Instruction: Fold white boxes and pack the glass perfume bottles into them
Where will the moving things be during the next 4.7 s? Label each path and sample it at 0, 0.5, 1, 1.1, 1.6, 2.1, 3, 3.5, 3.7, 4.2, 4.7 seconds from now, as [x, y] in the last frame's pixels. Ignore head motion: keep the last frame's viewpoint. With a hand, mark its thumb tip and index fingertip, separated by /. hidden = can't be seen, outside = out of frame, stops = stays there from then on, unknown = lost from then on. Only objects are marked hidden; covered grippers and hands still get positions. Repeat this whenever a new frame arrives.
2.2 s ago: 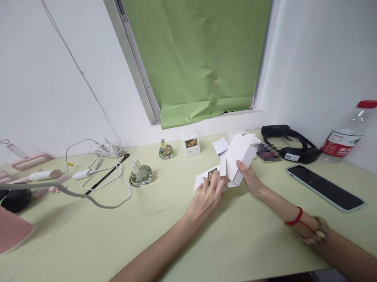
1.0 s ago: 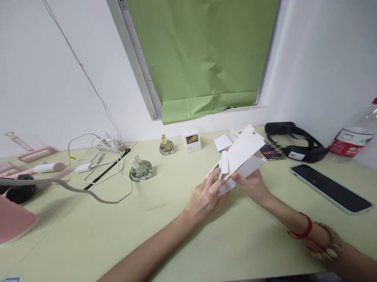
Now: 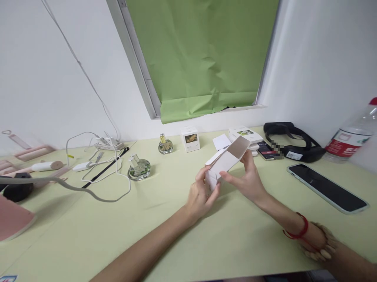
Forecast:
white perfume box with picture label: [213, 177] [213, 177] [213, 178] [213, 178] [223, 181] [224, 187] [221, 187] [227, 186] [228, 185] [217, 178] [217, 180]
white folded cardboard insert: [229, 160] [228, 159] [229, 159] [229, 159] [241, 165] [245, 167] [243, 169] [244, 167] [245, 167] [216, 167] [214, 162]
left hand: [217, 186]/[209, 169] [218, 186]/[209, 168] [221, 188]/[210, 167] [221, 187]/[208, 167] [224, 193]/[228, 183] [224, 195]/[221, 198] [226, 196]/[221, 184] [226, 195]/[223, 195] [226, 195]/[222, 194] [212, 184]/[202, 166] [207, 179]/[210, 170]
right hand: [221, 172]/[233, 151] [221, 171]/[235, 150] [223, 169]/[236, 147] [223, 169]/[238, 143] [234, 168]/[266, 132] [245, 165]/[261, 139] [245, 168]/[261, 140] [233, 171]/[259, 145] [232, 173]/[257, 146] [220, 175]/[225, 153] [217, 176]/[215, 168]

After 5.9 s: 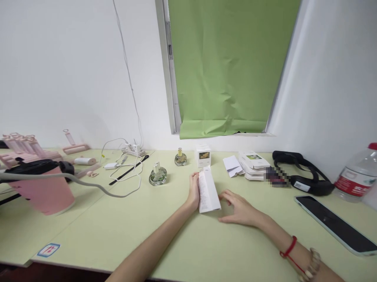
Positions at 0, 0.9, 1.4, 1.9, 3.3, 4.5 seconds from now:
white perfume box with picture label: [209, 191] [198, 194] [206, 190] [217, 184] [222, 183] [226, 177]
round glass perfume bottle with yellow neck: [181, 159] [181, 159] [181, 159] [181, 159] [181, 162] [218, 196]
left hand: [198, 173]/[199, 176] [202, 179]/[203, 185] [197, 178]/[204, 183] [198, 178]/[201, 180] [183, 165]/[180, 163] [212, 194]/[214, 191]
right hand: [221, 221]/[218, 202] [220, 210]/[215, 206] [218, 221]/[213, 193] [223, 197]/[222, 186] [224, 190]/[227, 181] [232, 183]/[236, 171]

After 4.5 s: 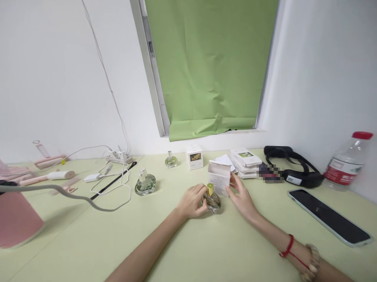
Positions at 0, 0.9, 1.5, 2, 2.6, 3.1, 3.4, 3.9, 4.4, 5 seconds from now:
white perfume box with picture label: [219, 179] [208, 180] [213, 180] [218, 190] [219, 189] [216, 187] stops
round glass perfume bottle with yellow neck: [212, 201] [213, 203] [219, 194] [219, 189] [220, 187] [218, 182] [218, 184] [217, 184] hidden hidden
left hand: [205, 201]/[207, 196] [204, 187]/[197, 171] [204, 190]/[203, 174] [207, 197]/[210, 182] [208, 195]/[209, 180] [207, 191]/[208, 180] [207, 194]/[207, 179] [206, 193]/[213, 185] [204, 190]/[206, 176] [203, 189]/[210, 181]
right hand: [226, 186]/[229, 172] [216, 208]/[214, 185] [227, 200]/[217, 201] [230, 194]/[223, 193] [225, 194]/[224, 184] [225, 193]/[218, 184] [222, 196]/[216, 182] [224, 195]/[217, 180] [225, 193]/[221, 179] [228, 192]/[228, 177]

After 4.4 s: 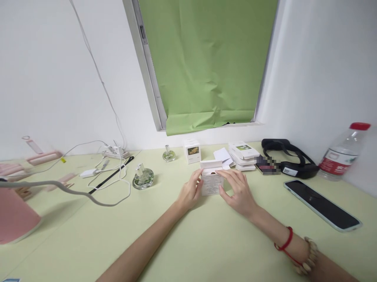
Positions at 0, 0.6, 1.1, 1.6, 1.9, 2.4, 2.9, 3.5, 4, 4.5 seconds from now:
white perfume box with picture label: [211, 180] [212, 180] [212, 181] [213, 182] [213, 182] [216, 183] [216, 185] [217, 186] [217, 185] [214, 182]
left hand: [200, 183]/[202, 169] [199, 182]/[206, 174] [199, 181]/[207, 174] [201, 184]/[208, 175] [202, 185]/[209, 174] [204, 189]/[209, 179] [208, 191]/[211, 178] [208, 189]/[212, 178] [209, 191]/[212, 176] [218, 196]/[208, 169]
right hand: [222, 185]/[217, 172] [224, 184]/[224, 169] [224, 184]/[224, 168] [224, 178]/[224, 163] [226, 177]/[221, 170] [226, 180]/[221, 169] [225, 182]/[221, 180] [224, 183]/[217, 178] [223, 183]/[215, 179] [216, 192]/[216, 171]

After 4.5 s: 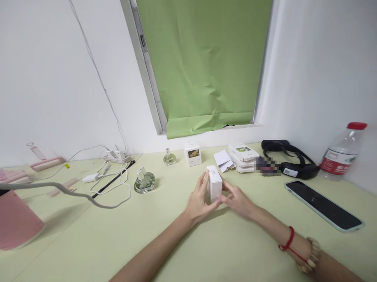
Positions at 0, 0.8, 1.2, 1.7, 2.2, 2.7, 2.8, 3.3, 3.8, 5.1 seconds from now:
white perfume box with picture label: [214, 184] [202, 171] [198, 162] [196, 158] stops
left hand: [219, 198]/[208, 171] [203, 182]/[194, 171] [196, 172]/[190, 167] [196, 167]/[186, 162] [195, 167]/[189, 167] [194, 179]/[192, 180] [194, 182]/[193, 183] [191, 197]/[189, 198] [191, 197]/[190, 199] [196, 199]/[198, 204]
right hand: [217, 195]/[217, 173] [214, 209]/[214, 191] [213, 208]/[214, 191] unknown

